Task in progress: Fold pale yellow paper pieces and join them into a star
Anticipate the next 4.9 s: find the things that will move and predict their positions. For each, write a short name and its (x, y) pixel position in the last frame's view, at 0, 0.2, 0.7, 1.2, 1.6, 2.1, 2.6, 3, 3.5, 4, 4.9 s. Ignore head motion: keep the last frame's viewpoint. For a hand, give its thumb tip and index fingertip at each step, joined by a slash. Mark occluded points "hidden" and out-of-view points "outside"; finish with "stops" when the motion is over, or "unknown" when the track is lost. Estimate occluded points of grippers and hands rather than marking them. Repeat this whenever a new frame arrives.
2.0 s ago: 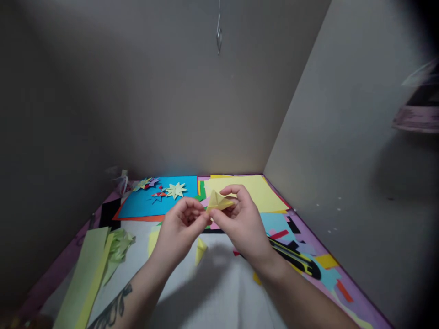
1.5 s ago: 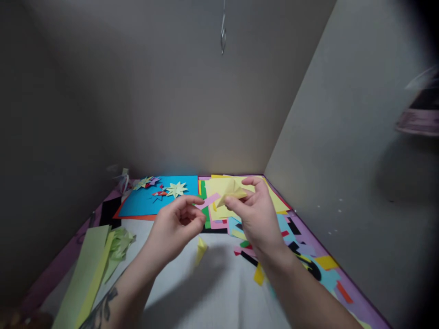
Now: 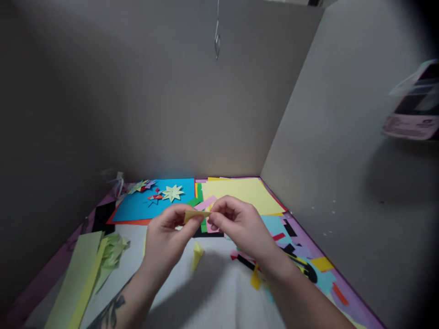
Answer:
folded pale yellow paper star point: (198, 215) (197, 218) (193, 226) (199, 222) (199, 216) (202, 222) (194, 213) (195, 215) (191, 215) (192, 216) (204, 207)
left hand: (198, 216)/(196, 217) (195, 221)/(195, 220) (191, 223)/(197, 222) (196, 221)/(200, 218) (197, 219)/(200, 219) (200, 223)/(205, 221) (205, 218)/(200, 214) (205, 219)/(203, 218) (197, 214)/(195, 224) (198, 213)/(194, 221) (200, 213)/(198, 222)
right hand: (210, 215)/(209, 218) (211, 212)/(211, 212) (208, 223)/(210, 221) (208, 216)/(216, 215) (212, 213)/(214, 209) (213, 215)/(219, 210) (210, 217)/(208, 218) (207, 214)/(213, 214) (208, 219)/(216, 211) (208, 221)/(212, 215) (203, 215)/(210, 212)

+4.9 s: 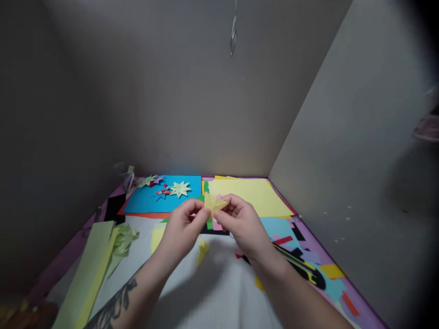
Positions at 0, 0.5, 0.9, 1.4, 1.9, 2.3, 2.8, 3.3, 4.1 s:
folded pale yellow paper star point: (213, 204) (215, 206) (212, 216) (211, 221) (206, 218) (212, 214) (217, 210) (215, 210) (208, 203)
left hand: (210, 209)/(207, 218) (211, 211)/(211, 214) (205, 214)/(207, 212) (202, 216)/(206, 217) (208, 219)/(203, 218) (209, 217)/(207, 207) (204, 206)/(202, 202) (207, 210)/(212, 205) (208, 207)/(207, 209)
right hand: (213, 211)/(219, 209) (212, 212)/(218, 213) (218, 219)/(220, 214) (222, 221)/(217, 225) (220, 217)/(215, 223) (218, 214)/(217, 222) (224, 212)/(217, 202) (223, 210)/(214, 209) (222, 205)/(221, 204)

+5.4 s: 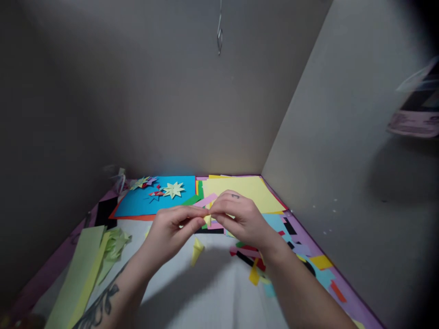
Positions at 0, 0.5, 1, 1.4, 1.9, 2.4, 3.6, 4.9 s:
folded pale yellow paper star point: (208, 218) (210, 222) (210, 225) (206, 216) (208, 215) (207, 216) (201, 216) (213, 240)
left hand: (202, 220)/(209, 217) (207, 225)/(210, 223) (207, 225)/(209, 228) (201, 216)/(201, 220) (203, 217)/(203, 223) (204, 217)/(202, 215) (195, 207)/(194, 217) (193, 252)/(203, 242)
right hand: (215, 212)/(207, 218) (213, 219)/(212, 229) (212, 221)/(212, 231) (211, 219)/(210, 220) (213, 214)/(210, 219) (212, 216)/(214, 225) (210, 213)/(210, 220) (219, 231)/(217, 230)

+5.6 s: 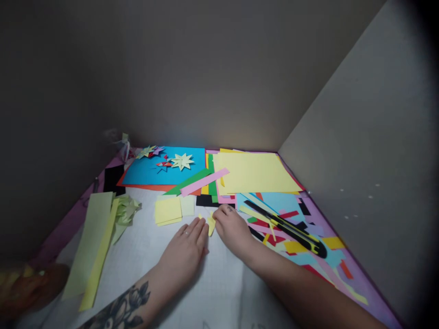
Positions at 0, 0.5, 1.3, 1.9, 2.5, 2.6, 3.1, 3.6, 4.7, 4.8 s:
pale yellow paper square: (168, 210) (168, 210) (168, 210) (168, 210) (168, 210) (168, 210) (173, 209) (174, 209) (202, 237) (202, 237)
pale yellow paper square: hidden hidden hidden hidden hidden hidden (173, 211) (173, 211) (198, 236) (199, 237)
left hand: (202, 246)/(208, 228) (196, 249)/(204, 231) (209, 264)/(208, 224) (176, 220)/(182, 213) (169, 213)/(169, 215) (170, 213)/(169, 215) (176, 215)/(173, 207) (175, 217)/(171, 205) (194, 232)/(190, 232) (196, 233)/(191, 232)
right hand: (219, 220)/(213, 220) (217, 239)/(206, 224) (211, 254)/(207, 220) (206, 268)/(200, 240) (203, 292)/(192, 269) (203, 292)/(192, 269) (203, 292)/(191, 269) (203, 292)/(191, 269) (214, 258)/(212, 223) (211, 261)/(211, 224)

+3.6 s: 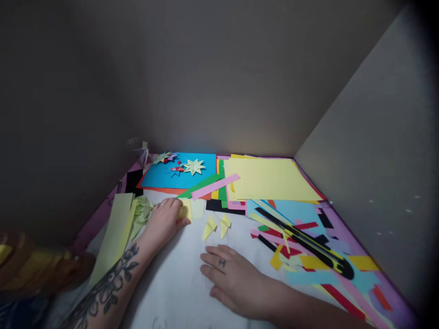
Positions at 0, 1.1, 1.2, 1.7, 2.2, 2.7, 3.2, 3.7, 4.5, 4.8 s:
pale yellow paper square: (185, 211) (209, 239) (209, 239) (211, 241) (209, 243) (218, 245) (217, 251) (214, 245) (202, 263) (199, 266)
pale yellow paper square: (185, 213) (206, 239) (207, 239) (207, 241) (206, 243) (202, 252) (212, 251) (177, 213) (174, 212) (174, 212)
left hand: (186, 219)/(182, 207) (202, 234)/(198, 234) (204, 235)/(200, 234) (207, 234)/(201, 234) (196, 232)/(203, 229) (204, 239)/(205, 242) (209, 243)/(216, 241) (170, 204)/(167, 196) (198, 250)/(201, 244) (188, 256)/(196, 246)
right hand: (210, 295)/(200, 271) (221, 262)/(219, 226) (219, 264)/(219, 228) (218, 267)/(223, 227) (213, 275)/(218, 227) (216, 270)/(208, 244) (227, 249)/(223, 251) (223, 245)/(225, 236) (224, 256)/(213, 260) (222, 266)/(212, 271)

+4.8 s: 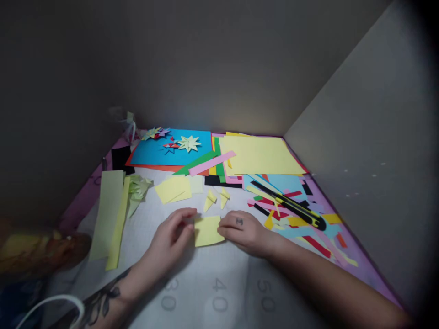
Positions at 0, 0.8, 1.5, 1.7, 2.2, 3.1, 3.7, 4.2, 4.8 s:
pale yellow paper square: (209, 231) (211, 226) (210, 226) (210, 226) (211, 228) (227, 209) (228, 212) stops
left hand: (194, 226)/(199, 217) (203, 233)/(198, 244) (198, 228)/(196, 241) (198, 228)/(196, 241) (213, 233)/(209, 227) (222, 217)/(222, 221) (224, 218)/(219, 227) (224, 218)/(219, 228) (224, 218)/(216, 228)
right hand: (226, 231)/(216, 236) (225, 224)/(224, 229) (223, 221)/(226, 228) (224, 220)/(226, 228) (226, 221)/(225, 226) (236, 208)/(238, 212) (234, 210)/(239, 215) (237, 210)/(240, 213) (238, 212)/(244, 218)

